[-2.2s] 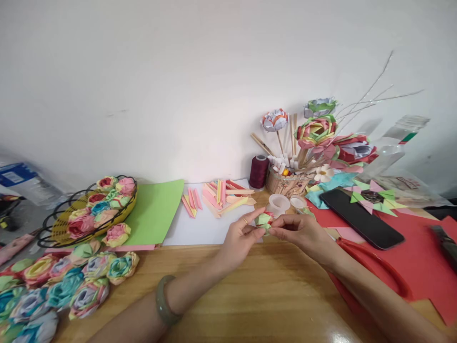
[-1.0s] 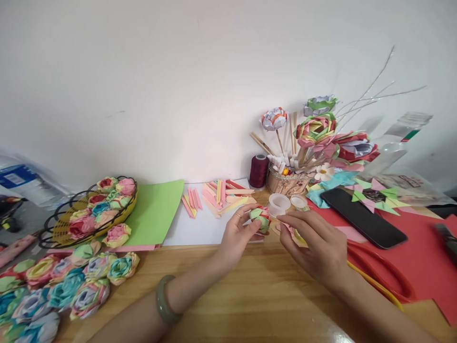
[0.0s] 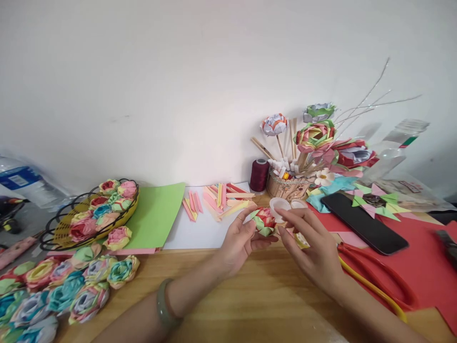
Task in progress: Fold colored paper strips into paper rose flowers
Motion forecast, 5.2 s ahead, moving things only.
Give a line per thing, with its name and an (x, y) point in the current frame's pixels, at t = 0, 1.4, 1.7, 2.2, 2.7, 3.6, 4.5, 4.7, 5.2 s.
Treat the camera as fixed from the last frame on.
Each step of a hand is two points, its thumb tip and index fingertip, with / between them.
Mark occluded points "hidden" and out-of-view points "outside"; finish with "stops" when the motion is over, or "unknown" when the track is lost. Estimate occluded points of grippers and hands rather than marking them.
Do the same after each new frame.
left hand: (258, 219)/(257, 208) (263, 229)/(256, 206) (267, 234)/(259, 209) (267, 236)/(259, 209) (268, 235)/(259, 206) (265, 231)/(257, 208) (267, 233)/(256, 209) (265, 231)/(254, 207) (268, 235)/(259, 208)
right hand: (284, 228)/(274, 209) (272, 227)/(269, 220) (271, 226)/(276, 228) (270, 227)/(276, 229) (270, 228)/(271, 234) (273, 229)/(268, 234) (272, 230)/(268, 234) (274, 231)/(270, 236) (270, 232)/(273, 239)

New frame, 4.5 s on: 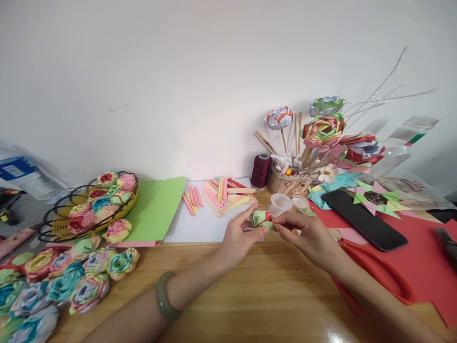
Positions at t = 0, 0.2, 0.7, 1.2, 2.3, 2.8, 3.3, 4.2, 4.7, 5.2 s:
left hand: (269, 228)/(258, 204) (267, 226)/(256, 202) (270, 230)/(261, 203) (269, 230)/(259, 203) (270, 230)/(260, 204) (271, 233)/(265, 205) (263, 219)/(259, 202) (264, 224)/(259, 209) (263, 220)/(264, 219) (264, 223)/(256, 211)
right hand: (274, 225)/(269, 229) (276, 226)/(272, 231) (273, 227)/(274, 235) (272, 226)/(273, 235) (271, 229)/(276, 238) (269, 233)/(276, 238) (273, 226)/(264, 214) unknown

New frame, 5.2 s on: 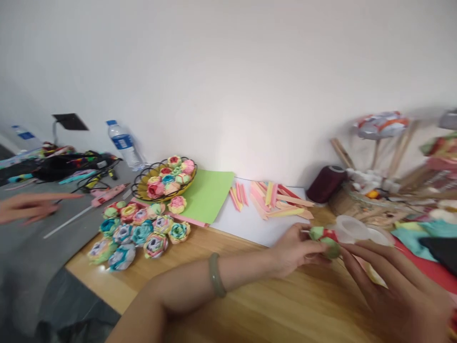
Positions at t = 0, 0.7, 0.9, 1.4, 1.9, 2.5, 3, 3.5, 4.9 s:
left hand: (335, 247)/(316, 230) (345, 263)/(328, 227) (341, 256)/(329, 221) (338, 252)/(322, 220) (341, 256)/(322, 226) (337, 254)/(319, 224) (335, 250)/(320, 222) (335, 253)/(319, 226) (334, 251)/(323, 224)
right hand: (342, 253)/(341, 250) (346, 255)/(344, 248) (347, 253)/(345, 244) (347, 255)/(345, 256) (348, 257)/(347, 266) (344, 255)/(341, 262) (342, 251)/(333, 255) (348, 255)/(339, 259) (340, 251)/(341, 261)

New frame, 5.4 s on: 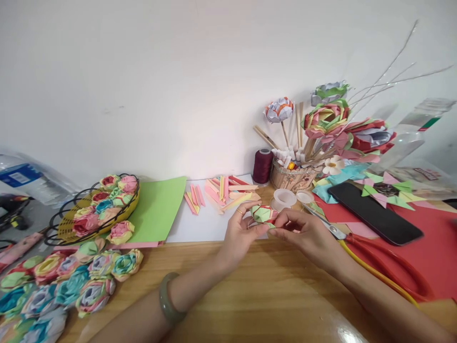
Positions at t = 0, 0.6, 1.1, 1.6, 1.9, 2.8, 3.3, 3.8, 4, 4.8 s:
left hand: (270, 226)/(261, 205) (259, 214)/(259, 201) (259, 213)/(259, 204) (266, 220)/(263, 208) (267, 219)/(263, 207) (263, 217)/(255, 196) (271, 225)/(261, 201) stops
right hand: (269, 227)/(277, 234) (284, 216)/(276, 210) (277, 227)/(262, 213) (279, 225)/(267, 216) (283, 229)/(263, 221) (280, 222)/(267, 214) (276, 220)/(275, 227) (281, 222)/(276, 225) (281, 222)/(275, 226) (274, 220)/(271, 223)

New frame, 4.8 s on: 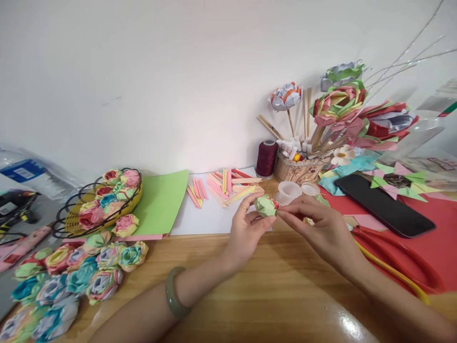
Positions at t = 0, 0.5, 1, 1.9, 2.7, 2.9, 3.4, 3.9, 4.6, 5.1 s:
left hand: (276, 217)/(264, 195) (279, 221)/(267, 198) (276, 218)/(265, 194) (276, 219)/(268, 197) (276, 220)/(270, 199) (275, 219)/(269, 199) (275, 220)/(267, 200) (262, 207)/(262, 191) (255, 200)/(265, 191) (249, 197)/(277, 209)
right hand: (280, 213)/(276, 216) (278, 217)/(281, 220) (280, 220)/(277, 217) (278, 219)/(278, 216) (275, 222)/(279, 223) (274, 225)/(279, 225) (273, 226)/(278, 225) (284, 210)/(278, 206) (278, 225)/(263, 211) (279, 220)/(269, 203)

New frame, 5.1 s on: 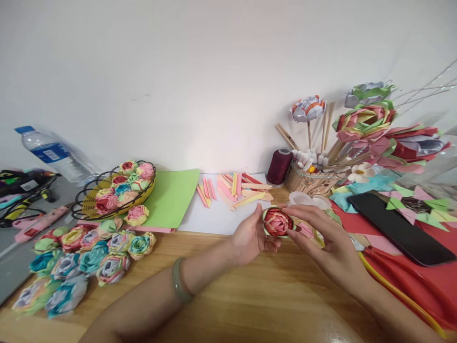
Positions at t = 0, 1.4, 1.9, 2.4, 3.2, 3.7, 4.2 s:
green and red paper rose: (277, 222) (280, 213) (281, 214) (281, 216) (280, 215) (277, 212) (280, 215)
left hand: (259, 202)/(287, 219) (284, 225)/(279, 198) (284, 224)/(280, 199) (288, 230)/(279, 204) (287, 226)/(278, 197) (283, 223)/(274, 195) (287, 226)/(279, 198)
right hand: (290, 230)/(281, 211) (291, 222)/(287, 222) (299, 223)/(290, 219) (298, 223)/(290, 221) (292, 224)/(287, 220) (291, 221)/(287, 217) (291, 225)/(286, 224)

